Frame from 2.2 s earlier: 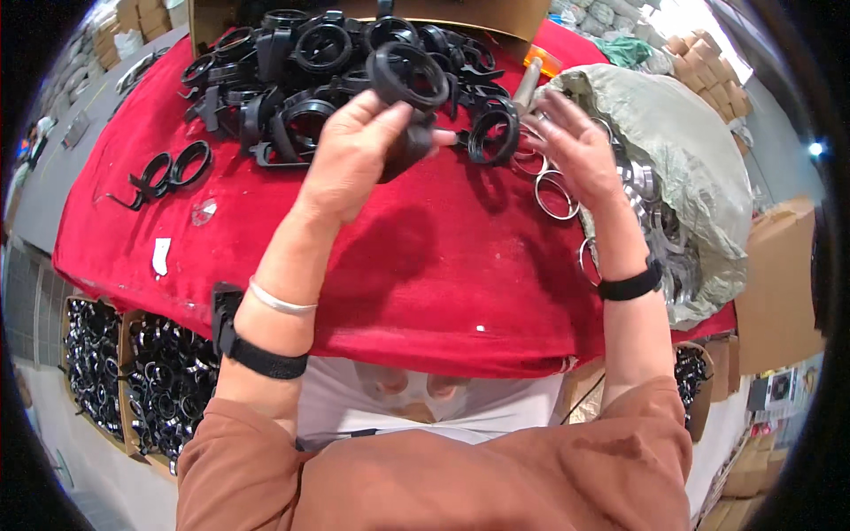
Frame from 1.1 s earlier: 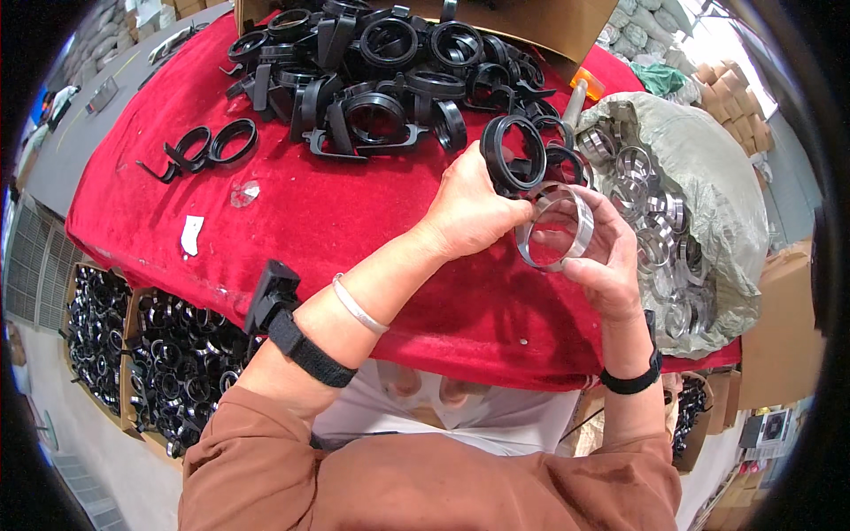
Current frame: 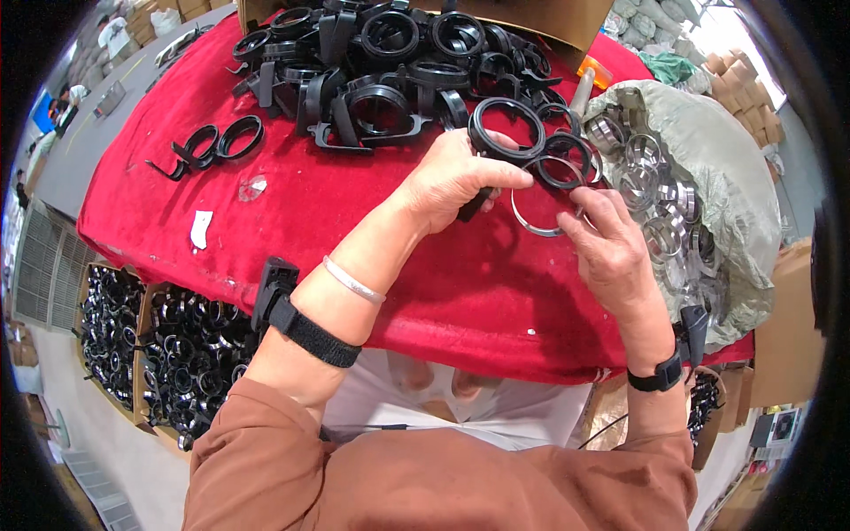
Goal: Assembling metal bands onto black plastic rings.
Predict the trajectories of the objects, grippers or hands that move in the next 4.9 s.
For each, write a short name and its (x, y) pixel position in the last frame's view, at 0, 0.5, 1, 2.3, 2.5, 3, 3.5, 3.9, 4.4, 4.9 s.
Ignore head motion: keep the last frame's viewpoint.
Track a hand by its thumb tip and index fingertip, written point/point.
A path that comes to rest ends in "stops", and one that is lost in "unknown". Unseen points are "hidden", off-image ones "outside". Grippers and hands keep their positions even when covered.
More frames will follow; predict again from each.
black plastic ring with bracket: (506, 131) (511, 126) (510, 140) (535, 153) (536, 155) (416, 118) (205, 127) stops
silver metal band: (547, 196) (543, 191) (558, 194) (545, 151) (541, 154) (419, 118) (208, 126) hidden hidden hidden
black plastic ring with bracket: (563, 161) (563, 161) (563, 161) (563, 161) (563, 161) (563, 161) (563, 161) (552, 193) (512, 135) (478, 183)
left hand: (529, 182)/(520, 158) (532, 192)/(526, 156) (537, 178)/(533, 174) (509, 126)/(521, 113) (516, 130)/(529, 117) (411, 142)/(403, 87) (206, 107)/(204, 76) (500, 206)/(510, 167) (506, 142)/(508, 160) (480, 190)/(481, 205)
right hand: (578, 234)/(566, 217) (552, 230)/(561, 152) (541, 236)/(589, 156) (544, 187)/(566, 123) (539, 193)/(563, 124) (582, 198)/(602, 156) (584, 198)/(587, 171) (576, 207)/(570, 176) (579, 224)/(608, 183) (587, 247)/(621, 189)

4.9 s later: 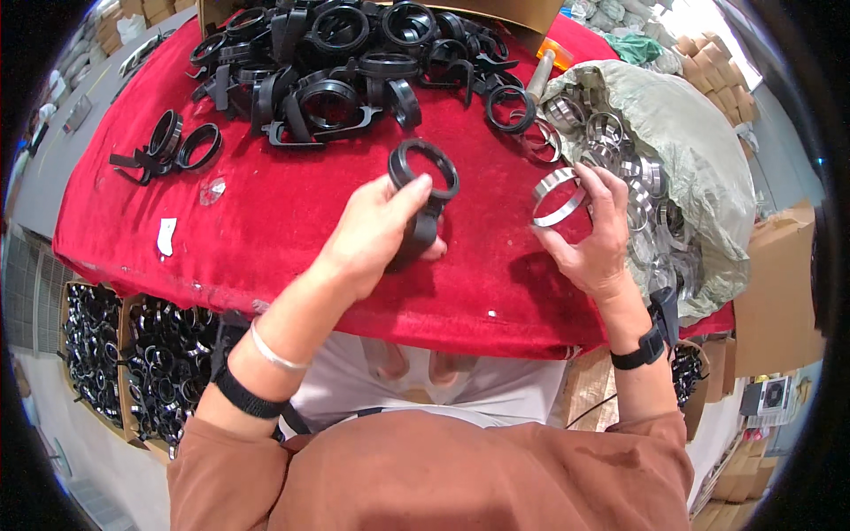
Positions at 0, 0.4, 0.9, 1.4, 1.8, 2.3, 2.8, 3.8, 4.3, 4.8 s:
black plastic ring with bracket: (424, 170) (433, 202) (468, 199) (591, 290) (539, 409) (557, 387) hidden hidden (510, 372) (371, 232)
silver metal band: (558, 198) (553, 224) (529, 262) (527, 252) hidden hidden hidden (520, 255) (507, 262) (532, 265)
left hand: (429, 176)/(433, 191) (464, 253)/(452, 217) (504, 259)/(488, 227) (525, 344)/(520, 324) (498, 413)/(496, 406) (504, 396)/(512, 390) (473, 440)/(483, 429) (508, 506)/(537, 455) (460, 419)/(461, 382) (415, 287)/(401, 246)
right hand: (546, 226)/(578, 166) (541, 257)/(569, 188) (542, 283)/(538, 213) (532, 278)/(533, 220) (370, 335)/(359, 295) (276, 454)/(266, 409) (328, 465)/(279, 436) (536, 276)/(552, 222) (501, 284)/(528, 215) (523, 287)/(555, 227)

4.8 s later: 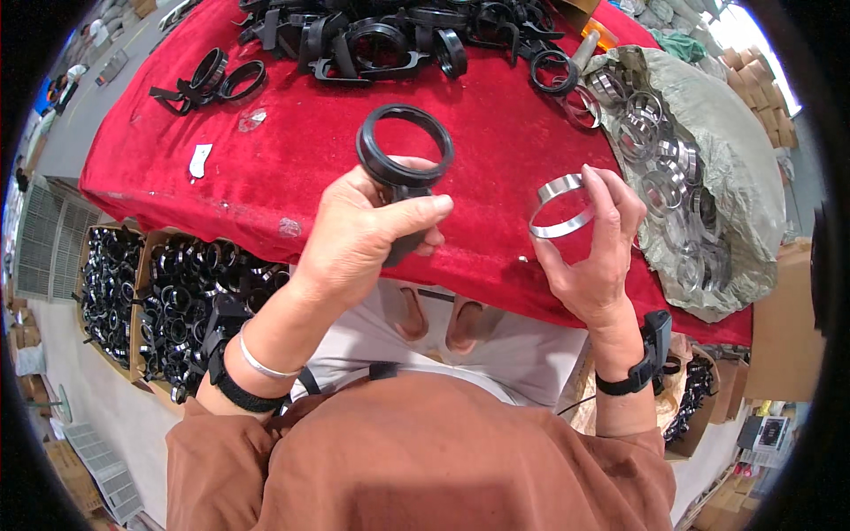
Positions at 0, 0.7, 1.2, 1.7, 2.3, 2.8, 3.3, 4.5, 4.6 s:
black plastic ring with bracket: (405, 145) (510, 167) (493, 143) (496, 170) (483, 167) (250, 94) (221, 69) (229, 70) (229, 70)
silver metal band: (562, 206) (563, 215) (535, 205) (553, 180) (501, 173) (262, 93) hidden hidden hidden
black plastic ring with bracket: hidden hidden hidden hidden hidden hidden (484, 41) (457, 131) (483, 156)
silver metal band: hidden (632, 225) hidden hidden hidden hidden hidden (618, 214) (608, 215)
left hand: (443, 206)/(433, 171) (536, 243)/(533, 189) (515, 200)/(512, 172) (464, 153)/(486, 147) (477, 178)/(472, 126) (269, 131)/(266, 67) (252, 97)/(257, 69) (463, 178)/(459, 163) (504, 217)/(490, 189)
right hand: (551, 236)/(586, 167) (592, 204)/(554, 193) (543, 251)/(551, 162) (540, 230)/(568, 137) (489, 226)/(519, 133) (484, 136)/(509, 97) (484, 34)/(492, 45) (600, 238)/(635, 193) (587, 245)/(609, 184)

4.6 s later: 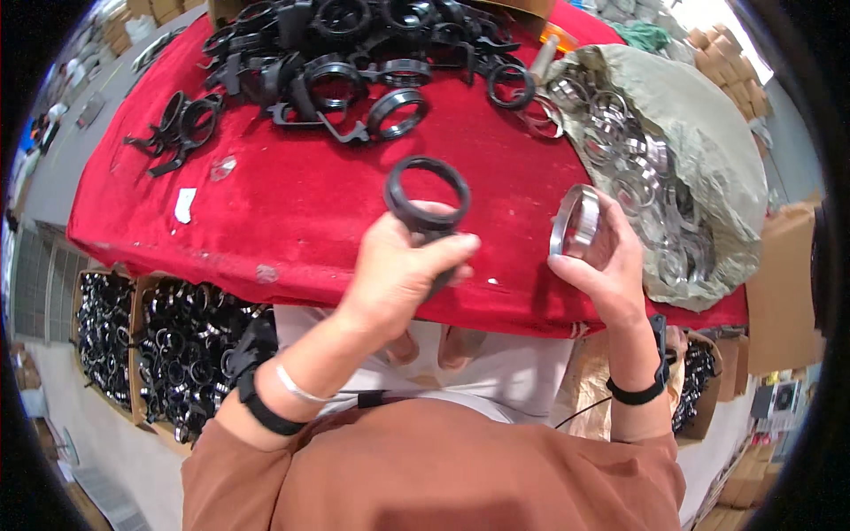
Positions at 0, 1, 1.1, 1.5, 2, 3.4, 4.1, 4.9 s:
black plastic ring with bracket: (426, 194) (434, 173) (425, 177) (449, 215) (413, 216) (213, 126) stops
silver metal band: (575, 223) (491, 233) (502, 233) (474, 213) (454, 213) hidden hidden hidden
black plastic ring with bracket: (397, 114) (397, 114) (397, 114) (397, 114) (397, 114) (414, 201) (462, 130) (406, 139)
silver metal band: hidden hidden hidden hidden hidden (575, 95) (518, 210) (464, 189)
left hand: (467, 242)/(452, 214) (464, 226)/(471, 192) (424, 187)/(464, 190) (420, 199)/(440, 174) (430, 223)/(420, 176) (407, 251)/(391, 240) (485, 182)/(478, 167) (426, 177)/(437, 178)
right hand: (554, 258)/(574, 192) (515, 264)/(502, 192) (519, 267)/(520, 184) (474, 260)/(491, 164) (439, 271)/(463, 166) (537, 130)/(578, 104) (564, 179)/(498, 188) (478, 231)/(491, 150)

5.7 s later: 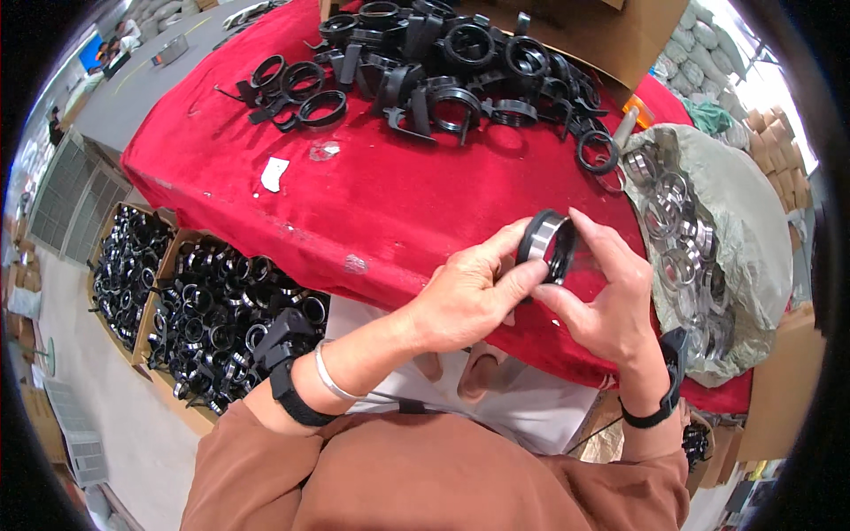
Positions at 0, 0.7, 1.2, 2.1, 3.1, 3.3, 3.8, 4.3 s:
black plastic ring with bracket: (545, 247) (345, 110) (351, 104) stops
silver metal band: (550, 247) (346, 111) stops
black plastic ring with bracket: (513, 113) (531, 108) (537, 247) (527, 204) (472, 138) (517, 190) (548, 210) (547, 207)
silver metal band: hidden hidden hidden (565, 263) (650, 282) (610, 277) (585, 274) (582, 275)
silver metal band: hidden hidden hidden (580, 254) (498, 228) stops
left hand: (535, 265)/(543, 223) (324, 103)/(317, 97) (509, 227)/(514, 242) (547, 258)/(539, 230) (486, 193)/(472, 181) (544, 241)/(536, 234) (572, 282)/(563, 243) (567, 270)/(562, 243)
right hand: (542, 286)/(569, 209) (532, 122)/(547, 107) (556, 272)/(565, 253) (570, 279)/(572, 239) (628, 269)/(610, 255) (625, 262)/(622, 249) (606, 285)/(594, 264) (585, 307)/(605, 265)

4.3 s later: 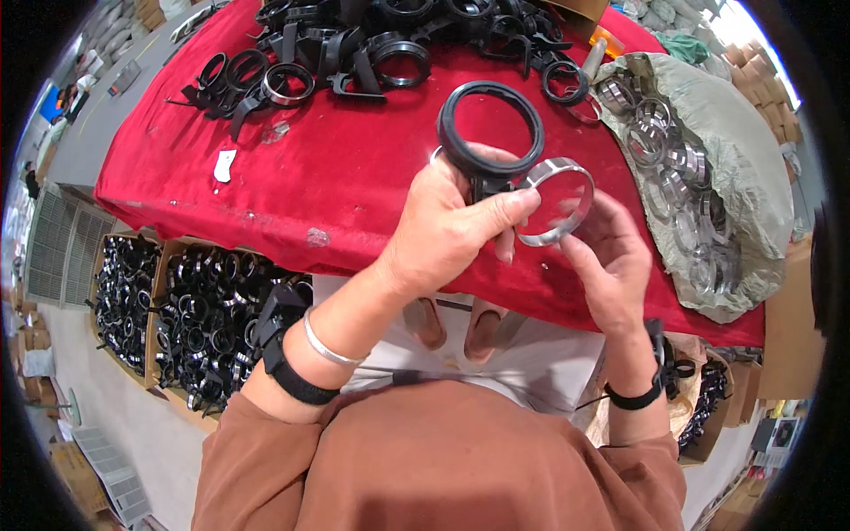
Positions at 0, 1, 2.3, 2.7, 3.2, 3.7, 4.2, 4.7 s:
black plastic ring with bracket: (490, 129) (483, 164) (431, 240) (297, 130) (271, 107) (288, 107) stops
silver metal band: (554, 202) (510, 168) (471, 243) (311, 130) hidden hidden hidden hidden
silver metal band: (441, 159) (441, 159) (441, 159) (441, 159) (441, 159) (441, 159) (473, 178) (511, 181)
black plastic ring with bracket: (401, 64) (401, 64) (401, 64) (401, 64) (449, 53) (474, 85) (377, 35) (410, 105)
left hand: (530, 196)/(521, 169) (469, 159)/(462, 124) (446, 244)/(449, 178) (319, 153)/(317, 107) (355, 125)/(345, 81) (445, 102)/(426, 71) (392, 59)/(399, 54) (373, 105)/(421, 113)
right hand: (565, 239)/(581, 190) (505, 217)/(529, 128) (448, 293)/(472, 184) (464, 136)/(478, 80) (467, 42)/(475, 40) (499, 68)/(500, 72) (496, 212)/(497, 154) (512, 211)/(533, 159)

